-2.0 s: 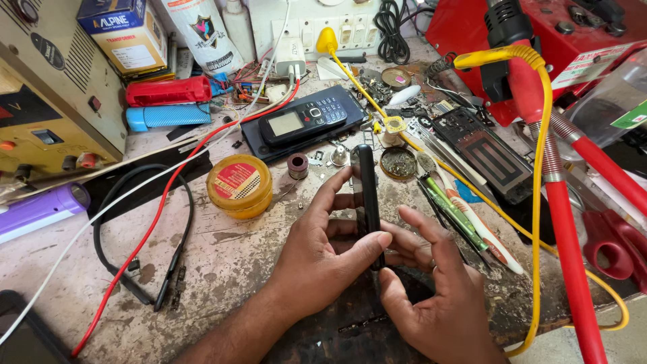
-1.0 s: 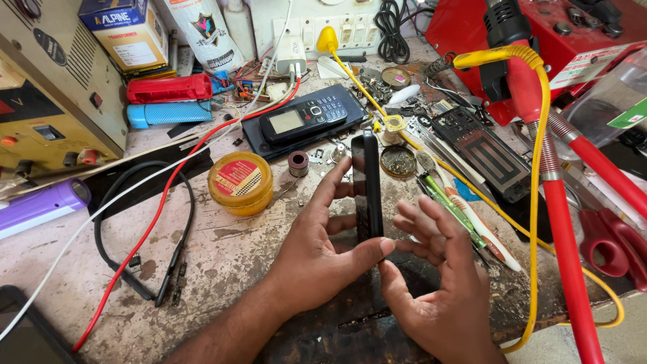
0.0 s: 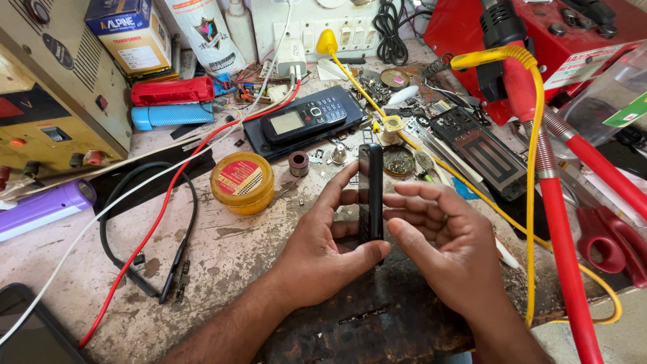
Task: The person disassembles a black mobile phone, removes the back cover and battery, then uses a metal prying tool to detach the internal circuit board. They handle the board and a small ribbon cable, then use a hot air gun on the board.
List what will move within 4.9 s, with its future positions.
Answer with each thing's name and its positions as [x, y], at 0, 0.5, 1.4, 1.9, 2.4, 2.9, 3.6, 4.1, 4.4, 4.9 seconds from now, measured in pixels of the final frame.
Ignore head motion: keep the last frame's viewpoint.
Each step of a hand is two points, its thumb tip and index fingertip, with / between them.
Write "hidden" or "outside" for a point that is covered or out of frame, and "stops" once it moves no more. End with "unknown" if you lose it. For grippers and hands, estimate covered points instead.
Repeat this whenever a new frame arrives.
black mobile phone body with keypad: [371, 200] [376, 201] [380, 207] [388, 201] [394, 221] [387, 228] [390, 224] [386, 220] [391, 221] [383, 209]
black phone back cover: hidden hidden [382, 206] [389, 200] [393, 221] [384, 228] [386, 225] [380, 223] [384, 223] [376, 211]
left hand: [383, 250]/[355, 163] [387, 256]/[363, 164] [362, 223]/[362, 169] [370, 211]/[391, 189] [372, 275]/[388, 191] [372, 282]/[390, 186] [383, 271]/[375, 168] [381, 268]/[370, 168] [381, 271]/[372, 171] [373, 256]/[360, 168]
right hand: [397, 227]/[401, 189] [396, 224]/[393, 173] [408, 208]/[393, 173] [378, 294]/[416, 154] [376, 291]/[418, 158] [387, 293]/[410, 168] [407, 263]/[408, 158] [400, 260]/[392, 159] [402, 228]/[397, 165] [381, 224]/[391, 155]

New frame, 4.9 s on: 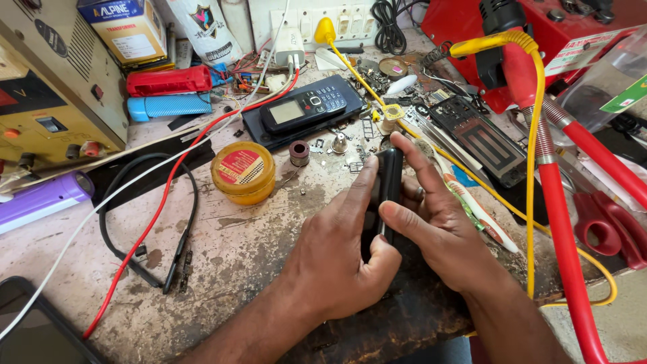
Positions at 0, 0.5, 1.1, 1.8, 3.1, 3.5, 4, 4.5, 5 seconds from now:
black mobile phone body with keypad: [387, 194] [394, 208] [404, 212] [418, 205] [399, 194] [388, 199] [388, 177] [398, 189] [312, 167]
black phone back cover: [383, 194] [391, 208] [401, 212] [418, 205] [276, 235] [210, 262] stops
white and yellow phone battery: hidden hidden hidden hidden [394, 200] [384, 216] [383, 200] [385, 215] [349, 199]
left hand: [378, 240]/[364, 152] [387, 253]/[368, 153] [388, 259]/[383, 154] [378, 249]/[402, 160] [259, 231]/[249, 210] [366, 211]/[383, 185] [361, 213]/[368, 166] [374, 220]/[388, 174] [297, 163]/[329, 163]
right hand: [385, 208]/[395, 140] [409, 208]/[411, 160] [442, 181]/[436, 172] [445, 188]/[419, 167] [425, 183]/[427, 139] [413, 190]/[406, 135] [407, 196]/[396, 141] [409, 195]/[407, 130] [364, 186]/[361, 174]

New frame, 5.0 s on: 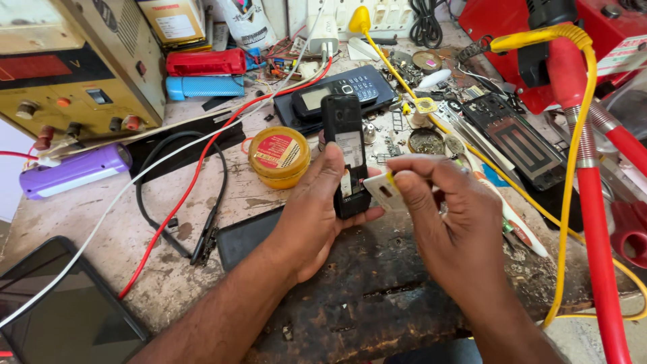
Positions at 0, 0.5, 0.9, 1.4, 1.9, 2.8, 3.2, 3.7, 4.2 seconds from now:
black mobile phone body with keypad: [346, 156] [327, 126] [355, 156] [393, 204] [400, 207] [391, 199] [389, 200] [389, 199] [394, 198]
white and yellow phone battery: [385, 189] [356, 219] [329, 221] [296, 222] stops
left hand: [332, 150]/[363, 153] [284, 126]/[348, 119] [340, 151]/[368, 144] [392, 219]/[406, 180] [400, 210]/[418, 185] [388, 202]/[401, 173] [388, 193]/[399, 173] [370, 173]/[399, 170] [333, 155]/[406, 168]
right hand: [401, 178]/[398, 165] [378, 194]/[366, 183] [418, 205]/[413, 192] [494, 202]/[499, 190] [491, 201]/[493, 192] [525, 209]/[523, 194] [484, 200]/[492, 195] [486, 192]/[492, 179] [491, 189]/[492, 174]

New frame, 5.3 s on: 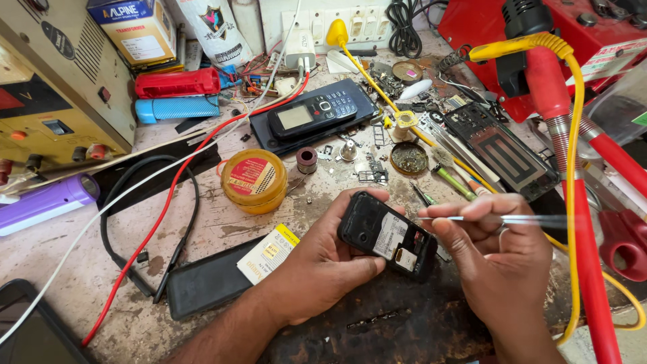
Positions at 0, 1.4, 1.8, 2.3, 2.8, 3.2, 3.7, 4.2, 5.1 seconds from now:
black mobile phone body with keypad: [388, 236] [394, 243] [367, 247] [366, 271] [370, 288] [372, 288] [379, 267] [381, 265] [390, 253]
flat metal prying tool: [497, 219] [483, 192] [494, 213] [465, 262] [472, 248] [466, 242] [503, 183] [458, 246] [493, 239]
left hand: [383, 266]/[386, 197] [391, 275]/[400, 204] [346, 207]/[398, 229] [340, 199]/[410, 237] [344, 209]/[417, 247] [347, 211]/[420, 260] [381, 233]/[416, 236] [380, 235]/[413, 226] [359, 217]/[415, 229]
right hand: [443, 225]/[468, 212] [445, 208]/[445, 200] [452, 228]/[453, 217] [405, 257]/[407, 247] [411, 256]/[407, 250] [402, 252]/[402, 248] [445, 198]/[444, 191] [400, 249]/[415, 204] [446, 216]/[460, 214]

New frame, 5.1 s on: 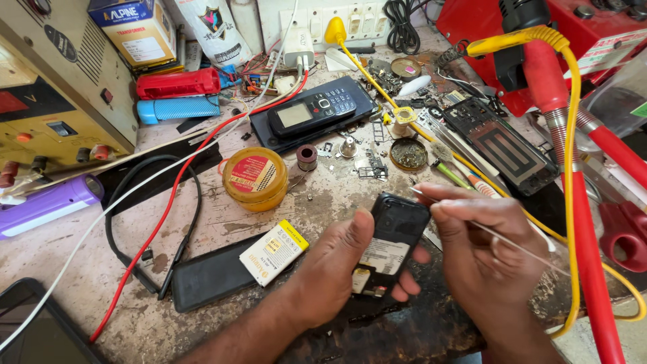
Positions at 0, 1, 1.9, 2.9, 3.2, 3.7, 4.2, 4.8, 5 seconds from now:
black mobile phone body with keypad: [388, 247] [392, 211] [385, 210] [317, 162] [273, 139] [298, 155] [326, 177] [366, 223] [363, 218]
flat metal prying tool: [490, 231] [502, 172] [533, 140] [499, 147] [420, 183] [302, 256] [402, 196] [448, 199] [479, 224]
black inner phone frame: [390, 243] [401, 215] [396, 222] [423, 197] [341, 227] [317, 247] [212, 296] stops
blue phone circuit board: hidden hidden hidden [320, 160] [275, 137] [300, 153] [328, 174] [367, 221] [365, 216]
left hand: [357, 211]/[413, 223] [368, 167]/[418, 179] [362, 164]/[406, 186] [281, 111]/[344, 113] [208, 86]/[297, 71] [239, 105]/[322, 94] [286, 128]/[363, 147] [339, 167]/[388, 181] [338, 169]/[384, 180]
right hand: [444, 209]/[457, 207] [448, 168]/[459, 163] [496, 143]/[488, 134] [472, 158]/[458, 146] [400, 192]/[387, 174] [323, 235]/[310, 237] [387, 222]/[373, 198] [449, 218]/[450, 199] [455, 235]/[444, 217]

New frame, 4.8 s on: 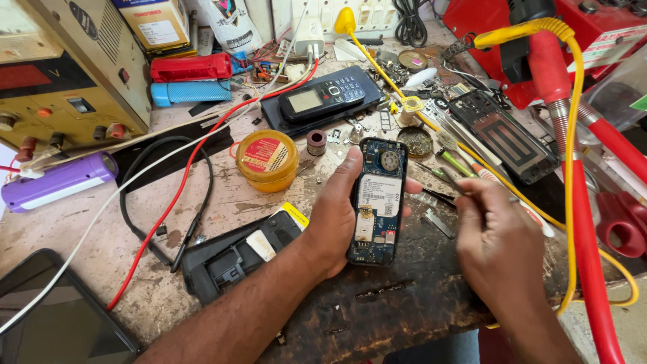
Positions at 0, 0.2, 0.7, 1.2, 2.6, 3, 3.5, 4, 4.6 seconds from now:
black mobile phone body with keypad: [377, 202] [374, 198] [368, 191] [367, 193] [332, 184] [270, 226] [284, 225] [259, 239] [259, 239]
flat metal prying tool: [457, 184] [487, 207] [469, 251] [455, 299] [484, 182] [481, 184] [481, 185] [486, 188] [487, 200]
blue phone circuit board: [377, 202] [375, 198] [368, 192] [367, 194] [418, 177] [416, 186] [415, 187] [418, 182] [391, 184]
left hand: [352, 149]/[399, 164] [350, 150]/[395, 163] [342, 149]/[388, 165] [340, 148]/[387, 167] [351, 167]/[338, 159] [298, 217]/[296, 182] [294, 230]/[280, 195] [427, 213]/[395, 214] [396, 177]/[374, 179]
right hand: [457, 202]/[459, 185] [463, 217]/[453, 201] [451, 254]/[431, 247] [407, 266]/[405, 263] [438, 216]/[425, 183] [433, 221]/[422, 187] [433, 222]/[420, 186] [432, 222]/[425, 186] [440, 224]/[419, 203]

